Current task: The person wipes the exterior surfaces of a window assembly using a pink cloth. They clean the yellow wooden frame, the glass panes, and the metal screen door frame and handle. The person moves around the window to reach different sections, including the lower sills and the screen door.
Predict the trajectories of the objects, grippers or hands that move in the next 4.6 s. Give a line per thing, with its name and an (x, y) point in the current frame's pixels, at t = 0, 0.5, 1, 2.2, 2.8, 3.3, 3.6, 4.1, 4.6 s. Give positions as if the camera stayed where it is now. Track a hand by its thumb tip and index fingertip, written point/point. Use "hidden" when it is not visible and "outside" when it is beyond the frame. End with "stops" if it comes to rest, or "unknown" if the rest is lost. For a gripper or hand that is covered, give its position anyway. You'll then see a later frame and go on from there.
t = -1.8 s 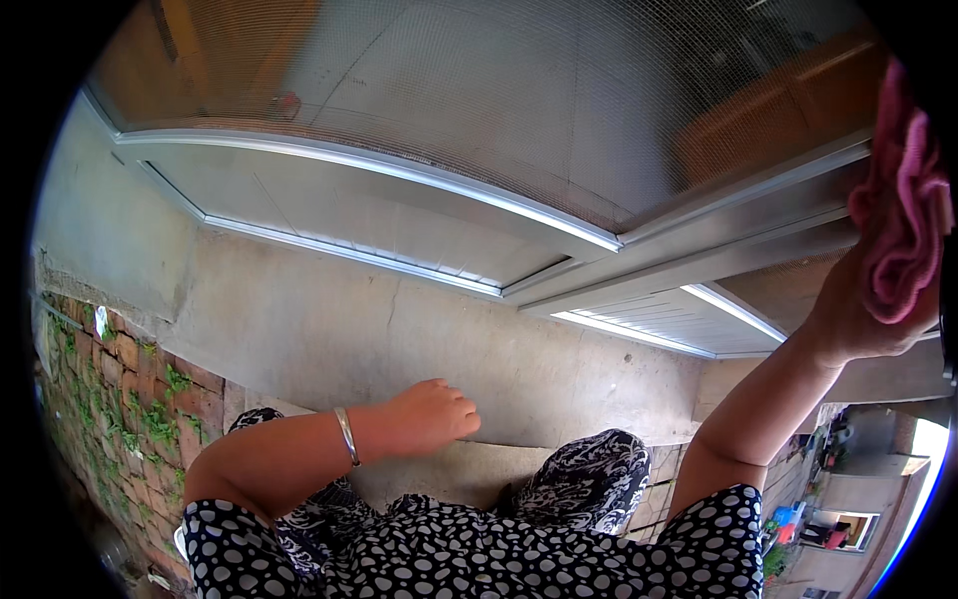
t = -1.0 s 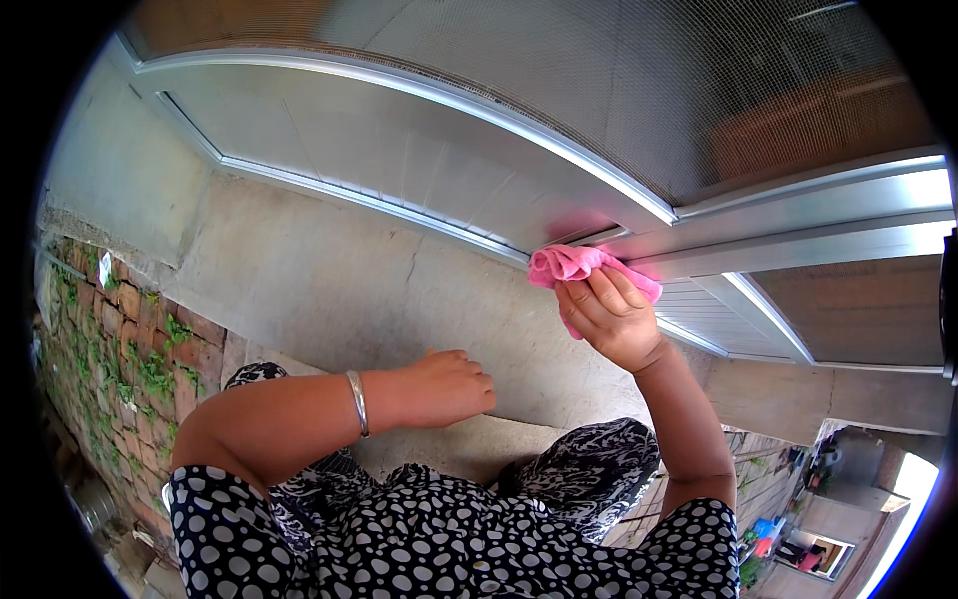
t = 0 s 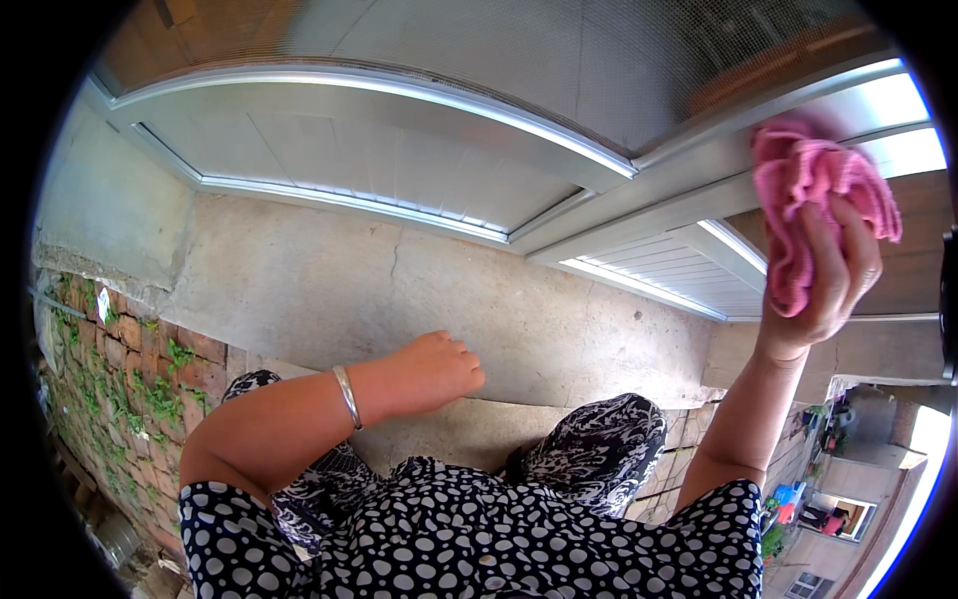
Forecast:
pink cloth: (811, 192) (576, 263) (611, 229) (540, 257) (386, 198) (235, 171) (247, 168) (448, 219) (451, 217)
left hand: (455, 385)/(454, 386) (454, 382)/(455, 382) (454, 384)/(450, 381) (463, 394)/(462, 392) (468, 427)/(463, 422) (448, 389)/(440, 389) (444, 378)/(439, 379) (443, 398)/(441, 398) (452, 402)/(448, 403)
right hand: (760, 215)/(806, 200) (572, 293)/(559, 277) (608, 273)/(600, 249) (542, 288)/(526, 274) (392, 236)/(380, 232) (248, 197)/(234, 199) (260, 195)/(246, 196) (451, 259)/(432, 247) (455, 255)/(435, 245)

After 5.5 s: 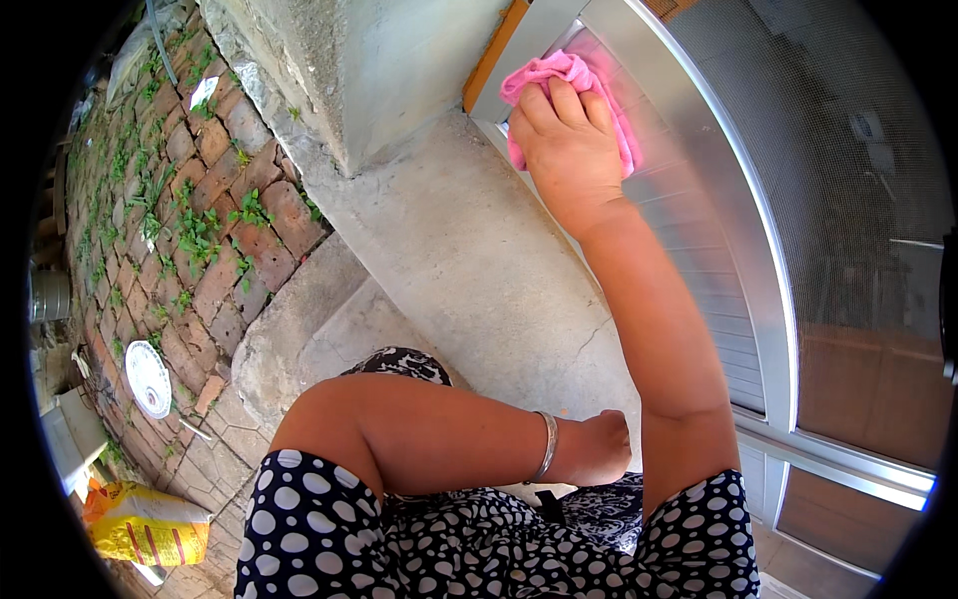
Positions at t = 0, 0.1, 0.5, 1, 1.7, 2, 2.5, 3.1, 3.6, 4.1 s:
pink cloth: (566, 93) (546, 113) (583, 143) (670, 150) (556, 170) (611, 172) (631, 202) (667, 239) (627, 272) (705, 302)
left hand: (590, 462)/(590, 457) (591, 461)/(592, 459) (587, 465)/(587, 458) (582, 470)/(582, 460) (570, 455)/(575, 454) (573, 456)/(578, 455) (563, 457)/(562, 456) (569, 464)/(566, 460) (562, 458)/(561, 455) (563, 458)/(560, 455)
right hand: (542, 143)/(526, 123) (527, 159)/(511, 142) (557, 192)/(544, 174) (636, 196)/(624, 152) (539, 212)/(521, 185) (590, 220)/(578, 193) (605, 248)/(595, 214) (638, 283)/(634, 258) (607, 306)/(599, 286) (685, 341)/(684, 321)

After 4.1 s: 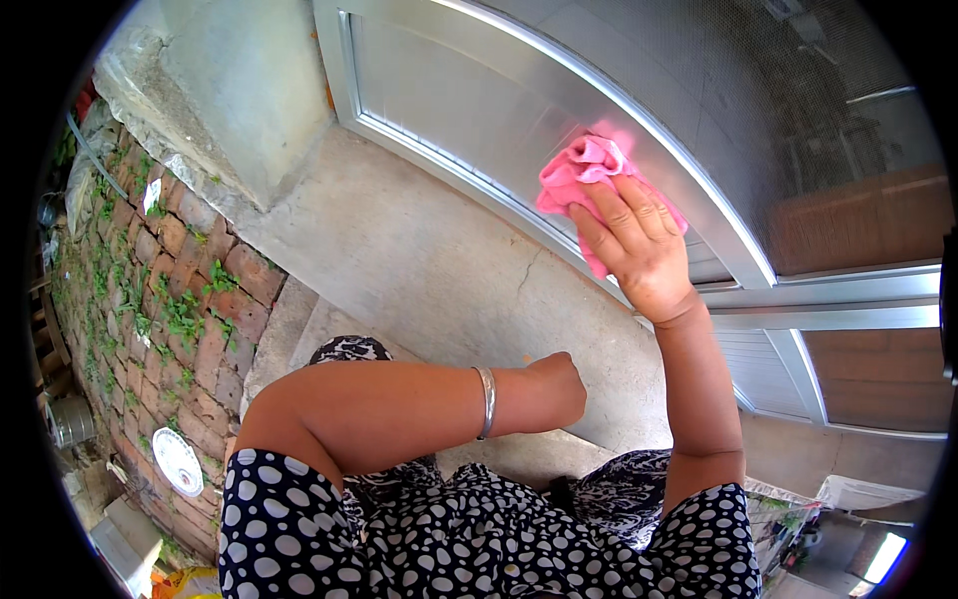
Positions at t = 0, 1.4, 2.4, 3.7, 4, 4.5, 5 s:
pink cloth: (599, 183) (595, 208) (648, 227) (610, 268) (618, 274) (659, 264) (618, 278)
left hand: (541, 409)/(538, 407) (534, 411)/(528, 410) (531, 409)/(527, 410) (527, 389)/(525, 388) (531, 387)/(528, 386) (526, 392)/(524, 392) (525, 394)/(523, 392)
right hand: (600, 233)/(581, 209) (575, 248)/(565, 228) (622, 262)/(623, 241) (594, 298)/(589, 280) (596, 309)/(593, 294) (633, 294)/(635, 277) (599, 306)/(594, 289)

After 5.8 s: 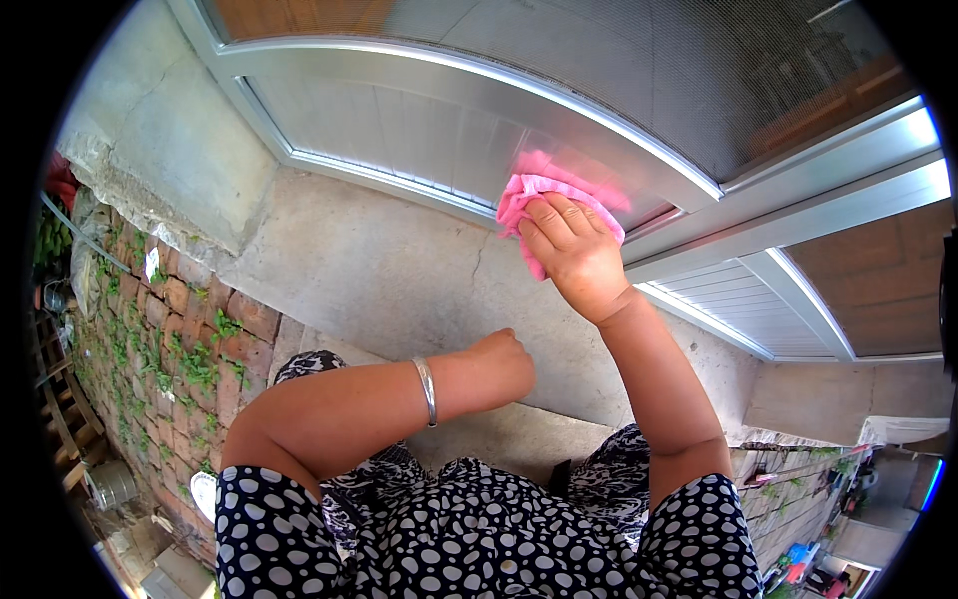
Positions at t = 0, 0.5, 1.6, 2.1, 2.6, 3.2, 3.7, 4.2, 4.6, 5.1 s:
pink cloth: (551, 204) (556, 179) (606, 219) (570, 252) (593, 197) (548, 239) (626, 208) (619, 235) (574, 253) (495, 222)
right hand: (542, 246)/(525, 222) (559, 226)/(537, 196) (601, 257)/(588, 240) (568, 280)/(556, 262) (583, 240)/(570, 212) (544, 268)/(534, 252) (609, 273)/(599, 242) (599, 273)/(591, 245) (572, 283)/(563, 261) (497, 283)/(474, 266)

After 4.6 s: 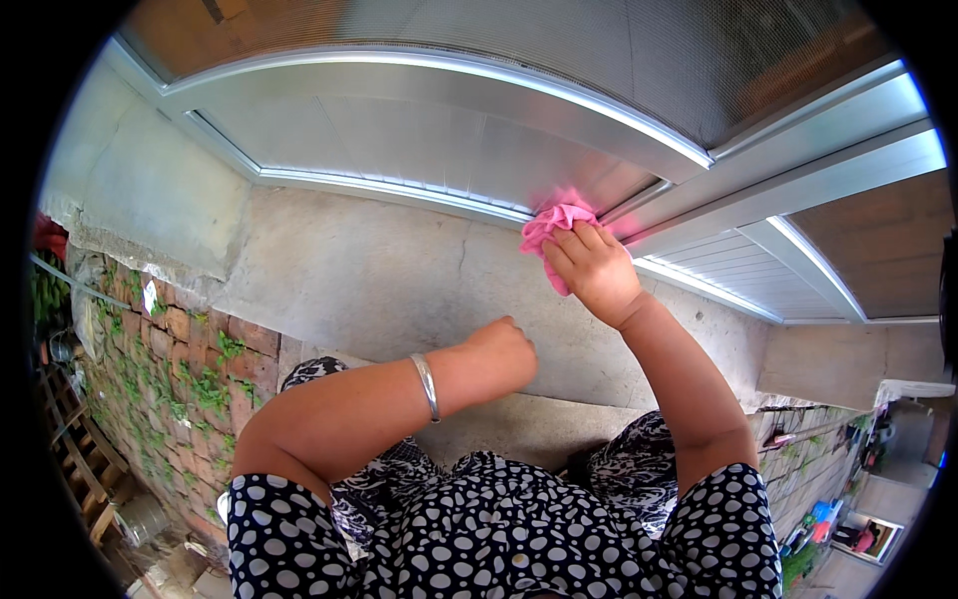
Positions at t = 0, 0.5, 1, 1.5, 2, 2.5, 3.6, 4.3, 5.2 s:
pink cloth: (563, 234) (464, 217) (525, 187) (614, 172) (611, 201) (554, 228) (497, 212) (535, 230) (553, 235)
left hand: (504, 372)/(506, 369) (509, 385)/(504, 383) (505, 390)/(500, 388) (510, 385)/(508, 385) (516, 381)/(513, 380) (508, 380)/(506, 377) stops
right hand: (563, 264)/(552, 243) (475, 281)/(446, 267) (529, 231)/(504, 212) (606, 254)/(594, 221) (601, 245)/(594, 221) (562, 267)/(545, 247) (500, 243)/(482, 230) (542, 263)/(525, 248) (565, 261)/(551, 242)

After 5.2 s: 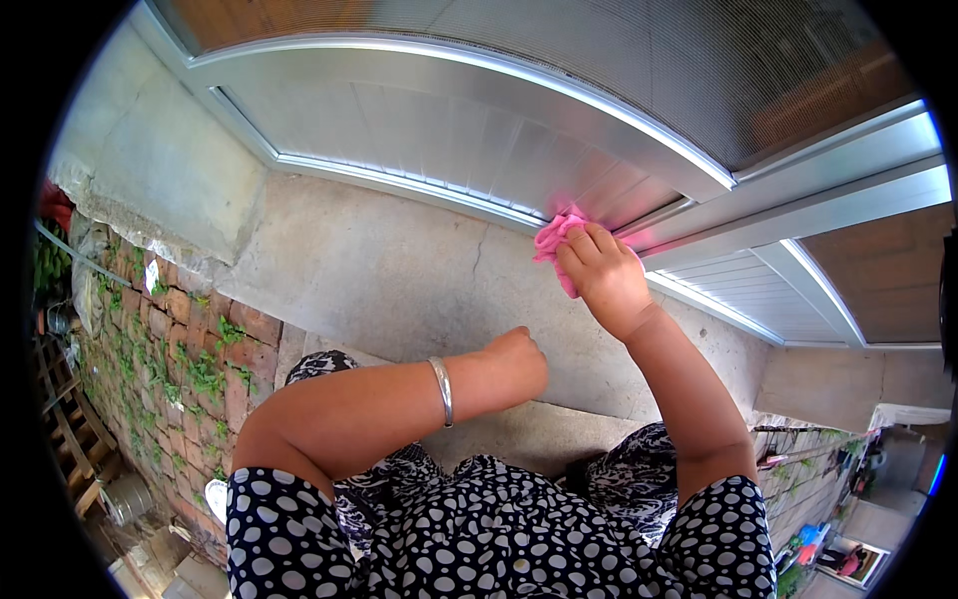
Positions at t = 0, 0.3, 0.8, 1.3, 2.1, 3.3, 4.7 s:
pink cloth: (569, 243) (565, 250) (616, 216) (574, 242) (598, 232) (617, 207) (772, 255)
right hand: (579, 269)/(566, 249) (580, 275)/(563, 253) (611, 255)/(602, 225) (583, 268)/(569, 243) (591, 264)/(581, 238) (620, 248)/(612, 221) (741, 259)/(778, 255)

